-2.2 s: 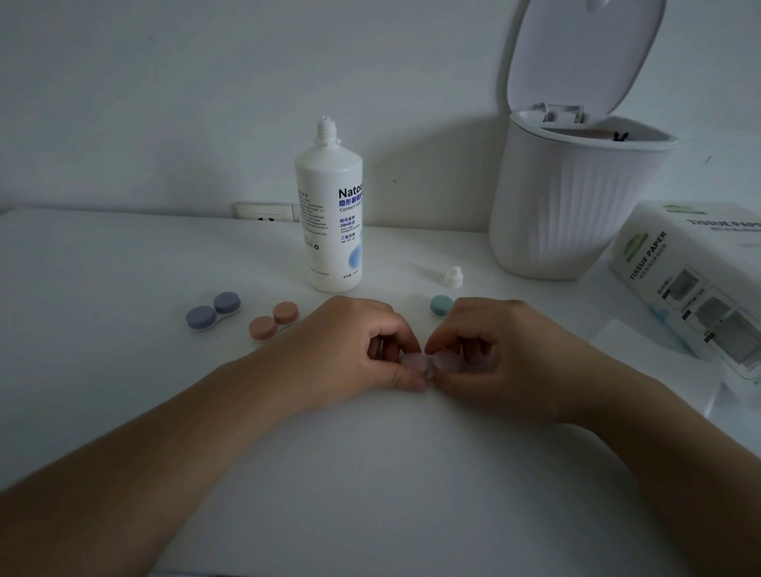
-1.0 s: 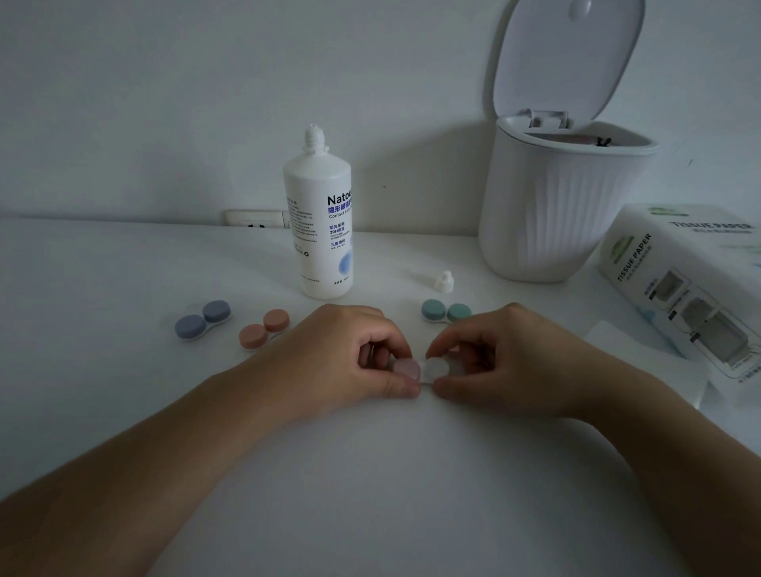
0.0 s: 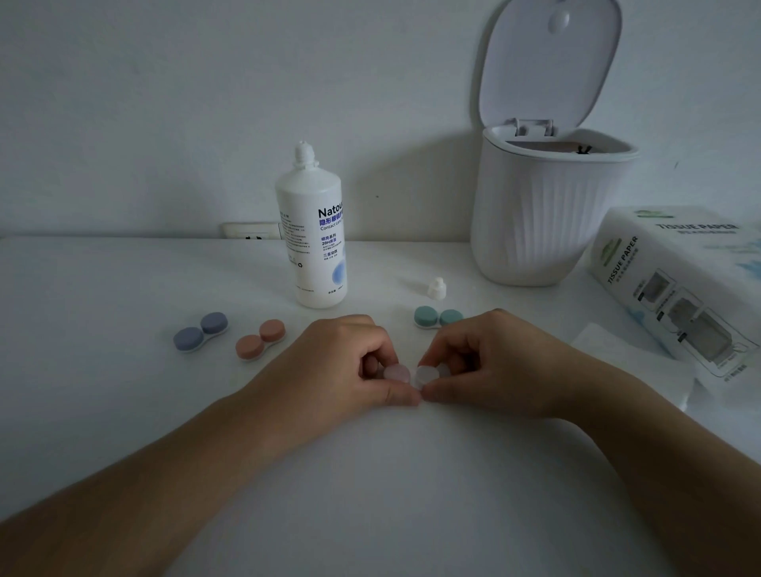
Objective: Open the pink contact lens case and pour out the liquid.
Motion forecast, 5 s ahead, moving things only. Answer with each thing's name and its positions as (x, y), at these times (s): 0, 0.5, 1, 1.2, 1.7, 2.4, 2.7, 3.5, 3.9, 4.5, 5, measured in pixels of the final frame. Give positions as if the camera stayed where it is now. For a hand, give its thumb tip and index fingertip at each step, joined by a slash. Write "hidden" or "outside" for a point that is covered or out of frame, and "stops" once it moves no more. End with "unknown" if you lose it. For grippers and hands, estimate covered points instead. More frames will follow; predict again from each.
white contact lens case base: (414, 379) (414, 380) (413, 382) (413, 382) (413, 380) (412, 380) (412, 380) (415, 381) (416, 381) (413, 378) (414, 351)
pink lens case cap: (397, 375) (397, 375) (397, 376) (398, 376) (397, 374) (397, 335) (369, 344) hidden hidden hidden (362, 336)
white tissue: (636, 364) (636, 364) (636, 364) (636, 364) (636, 364) (636, 364) (636, 364) (636, 364) (636, 364) (600, 362) (586, 328)
left hand: (420, 400)/(394, 376) (409, 383)/(411, 354) (403, 395)/(417, 345) (397, 389)/(423, 349) (404, 383)/(421, 328) (403, 347)/(406, 329) (376, 346)/(372, 327) (412, 403)/(405, 387) (409, 402)/(405, 386) (406, 397)/(399, 380) (414, 372)/(398, 352)
right hand: (422, 390)/(424, 377) (422, 390)/(424, 377) (424, 390)/(427, 377) (425, 392)/(428, 377) (424, 390)/(427, 375) (425, 392)/(428, 376) (425, 393)/(428, 377) (425, 391)/(426, 376) (474, 311)/(476, 306) (580, 353)/(587, 364) (576, 336)/(569, 337)

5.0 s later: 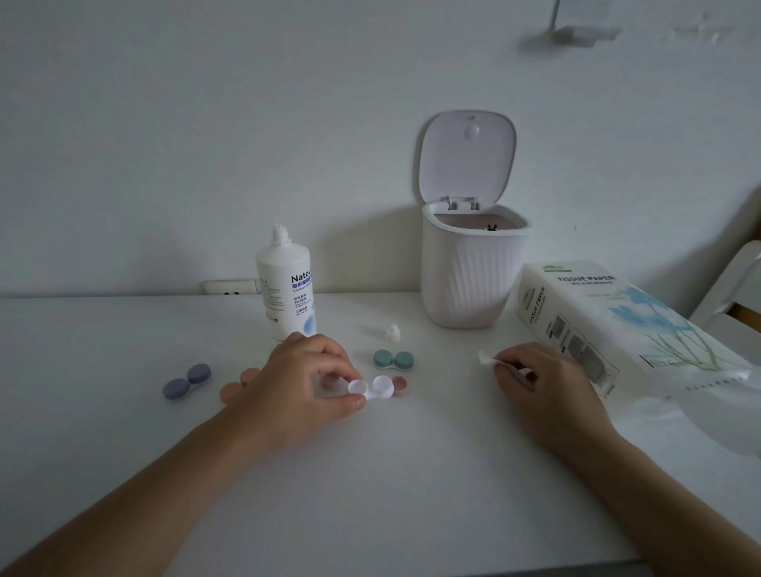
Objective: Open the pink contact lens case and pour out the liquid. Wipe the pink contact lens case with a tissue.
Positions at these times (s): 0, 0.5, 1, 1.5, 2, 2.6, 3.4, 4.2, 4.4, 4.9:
white contact lens case base: (371, 388) (393, 297) (453, 194) (454, 206) hidden hidden (430, 203) (381, 326) (363, 320) (372, 333)
white tissue: (497, 363) (507, 351) (509, 353) (512, 354) (510, 355) (511, 357) (517, 341) (389, 294) (384, 321) (386, 345)
left hand: (370, 405)/(358, 390) (385, 303)/(384, 303) (448, 194)/(441, 198) (453, 202)/(456, 204) (458, 181)/(469, 193) (444, 187)/(463, 208) (420, 210)/(421, 202) (368, 339)/(371, 317) (364, 337)/(369, 312) (371, 347)/(374, 316)
right hand: (501, 368)/(495, 370) (507, 363)/(504, 365) (504, 368)/(503, 369) (505, 365)/(504, 372) (505, 366)/(504, 373) (504, 366)/(505, 371) (514, 360)/(511, 360) (421, 298)/(401, 296) (428, 300)/(400, 328) (392, 333)/(381, 355)

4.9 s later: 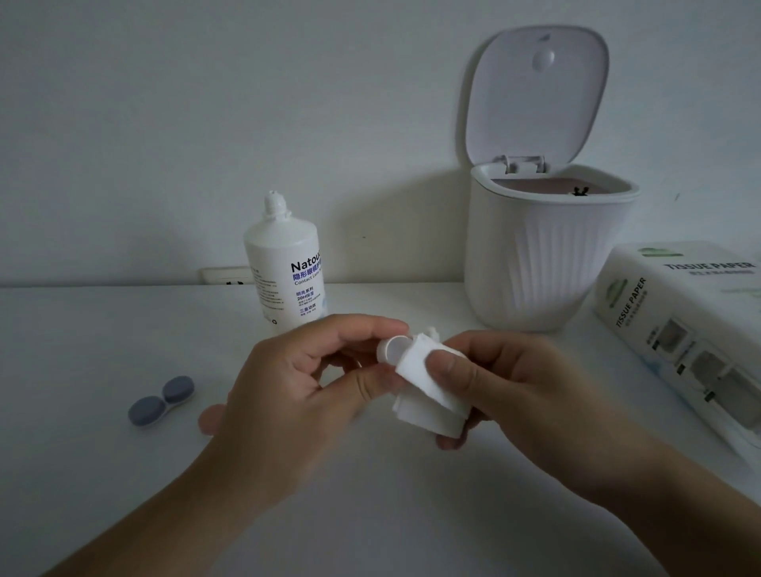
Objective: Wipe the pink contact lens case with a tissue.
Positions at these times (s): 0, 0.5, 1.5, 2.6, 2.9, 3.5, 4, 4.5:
white contact lens case base: (404, 353) (409, 369) (409, 355) (418, 362) (408, 360) (407, 373) (404, 383) (412, 396)
white tissue: (430, 383) (433, 407) (439, 357) (449, 366) (433, 399) (435, 423) (440, 422) (452, 398)
left hand: (403, 376)/(408, 327) (401, 374)/(416, 338) (412, 368)/(410, 339) (429, 393)/(414, 349) (400, 368)/(418, 338) (410, 366)/(420, 352) (413, 397)/(414, 361) (442, 420)/(412, 391)
right hand: (436, 352)/(418, 382) (423, 372)/(422, 405) (453, 330)/(428, 365) (447, 338)/(434, 366) (429, 376)/(424, 399) (417, 392)/(422, 427) (423, 389)/(417, 416) (435, 373)/(422, 402)

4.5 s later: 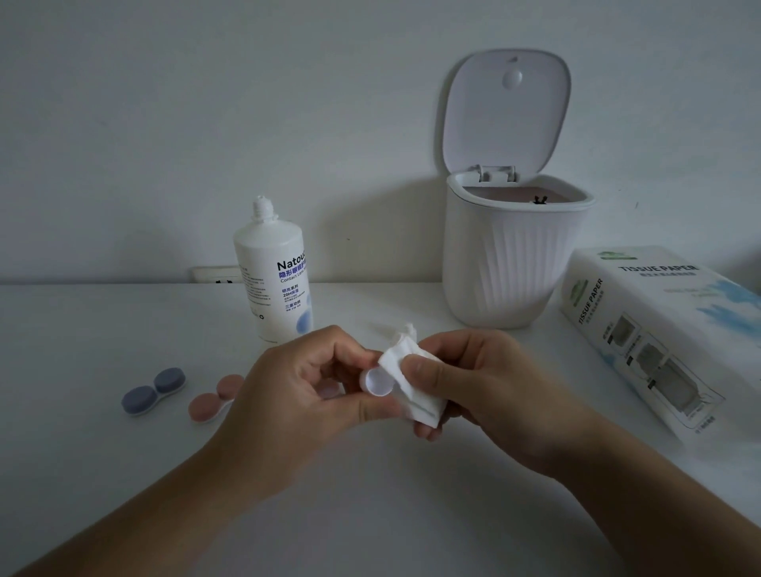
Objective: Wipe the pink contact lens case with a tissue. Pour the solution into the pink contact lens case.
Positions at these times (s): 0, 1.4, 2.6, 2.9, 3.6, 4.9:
white contact lens case base: (384, 381) (378, 381) (376, 350) (388, 351) (413, 333) (400, 338)
white tissue: (415, 378) (406, 397) (565, 354) stops
white lens solution bottle: (275, 280) (275, 280) (275, 280) (275, 280) (276, 287) (311, 310)
left hand: (409, 401)/(383, 375) (390, 402)/(391, 372) (374, 360)/(364, 340) (367, 354)/(356, 331) (307, 297)/(260, 256) (312, 351)/(314, 279)
right hand: (405, 360)/(394, 387) (394, 376)/(384, 400) (385, 361)/(378, 341) (401, 363)/(392, 352) (418, 348)/(415, 313) (406, 358)/(404, 322)

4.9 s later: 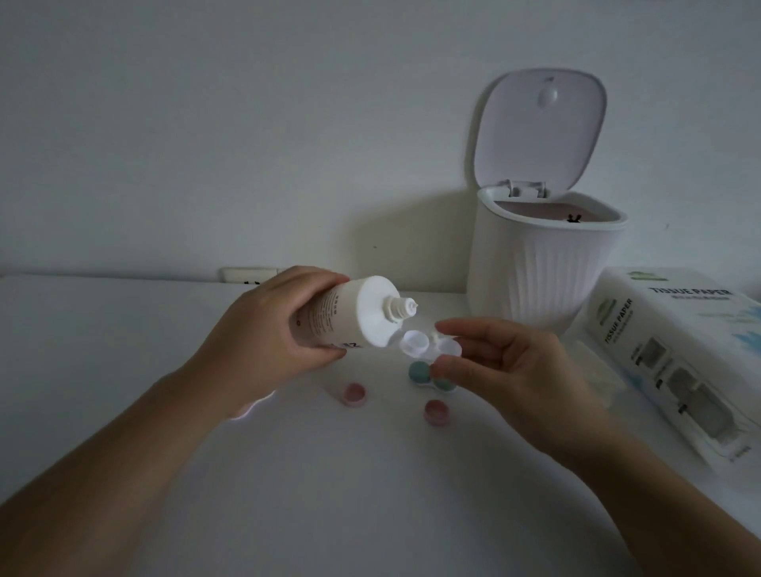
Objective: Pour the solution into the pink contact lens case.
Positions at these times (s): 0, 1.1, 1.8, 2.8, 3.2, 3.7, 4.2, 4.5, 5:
white contact lens case base: (430, 347) (426, 364) (426, 362) (425, 360) (426, 358) (426, 353) (432, 365) (446, 437) (447, 472)
white lens solution bottle: (342, 315) (338, 316) (337, 313) (337, 312) (338, 312) (335, 306) (320, 290) stops
left hand: (340, 355)/(347, 285) (317, 336)/(344, 283) (311, 333)/(341, 279) (313, 333)/(342, 278) (317, 335)/(341, 279) (330, 335)/(339, 270) (327, 330)/(320, 268) (333, 332)/(319, 269) (333, 334)/(320, 268)
right hand: (436, 368)/(435, 333) (428, 377)/(429, 357) (427, 374)/(428, 357) (429, 372)/(430, 357) (428, 370)/(429, 351) (431, 366)/(432, 341) (437, 380)/(439, 355) (460, 451)/(454, 417) (453, 477)/(447, 447)

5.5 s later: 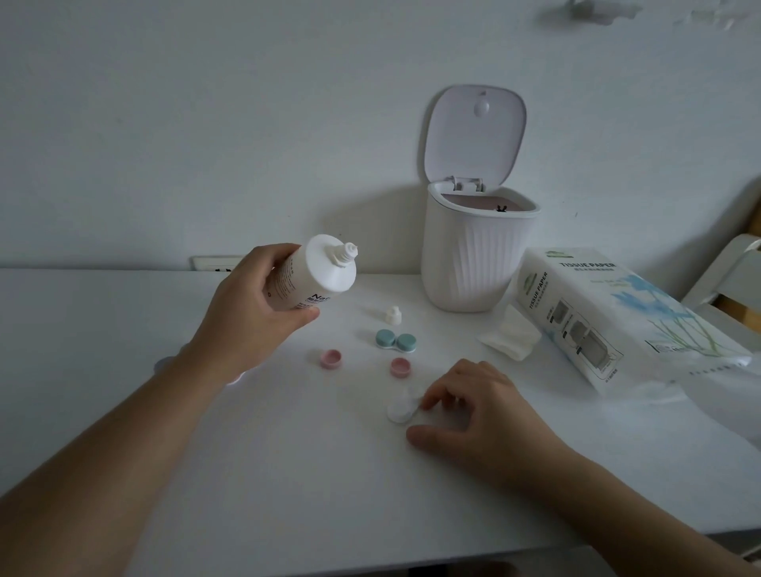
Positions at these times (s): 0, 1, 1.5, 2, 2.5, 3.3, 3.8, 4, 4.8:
white contact lens case base: (411, 407) (405, 330) (394, 335) (396, 339) (394, 339) (393, 340) (394, 338) (395, 337) (398, 330)
white lens solution bottle: (307, 276) (313, 294) (317, 302) (318, 304) (321, 303) (321, 301) (321, 301) (320, 299) (314, 295)
left hand: (315, 312)/(305, 256) (313, 324)/(316, 267) (310, 326)/(318, 273) (311, 325)/(324, 275) (307, 322)/(326, 275) (297, 316)/(324, 273) (298, 315)/(323, 272) (303, 317)/(323, 272) (308, 320)/(317, 268)
right hand: (413, 436)/(425, 416) (406, 345)/(407, 336) (399, 347)/(400, 337) (399, 350)/(402, 340) (398, 351)/(401, 342) (397, 350)/(400, 343) (398, 348)/(401, 344) (399, 347)/(402, 343) (402, 336)/(406, 337)

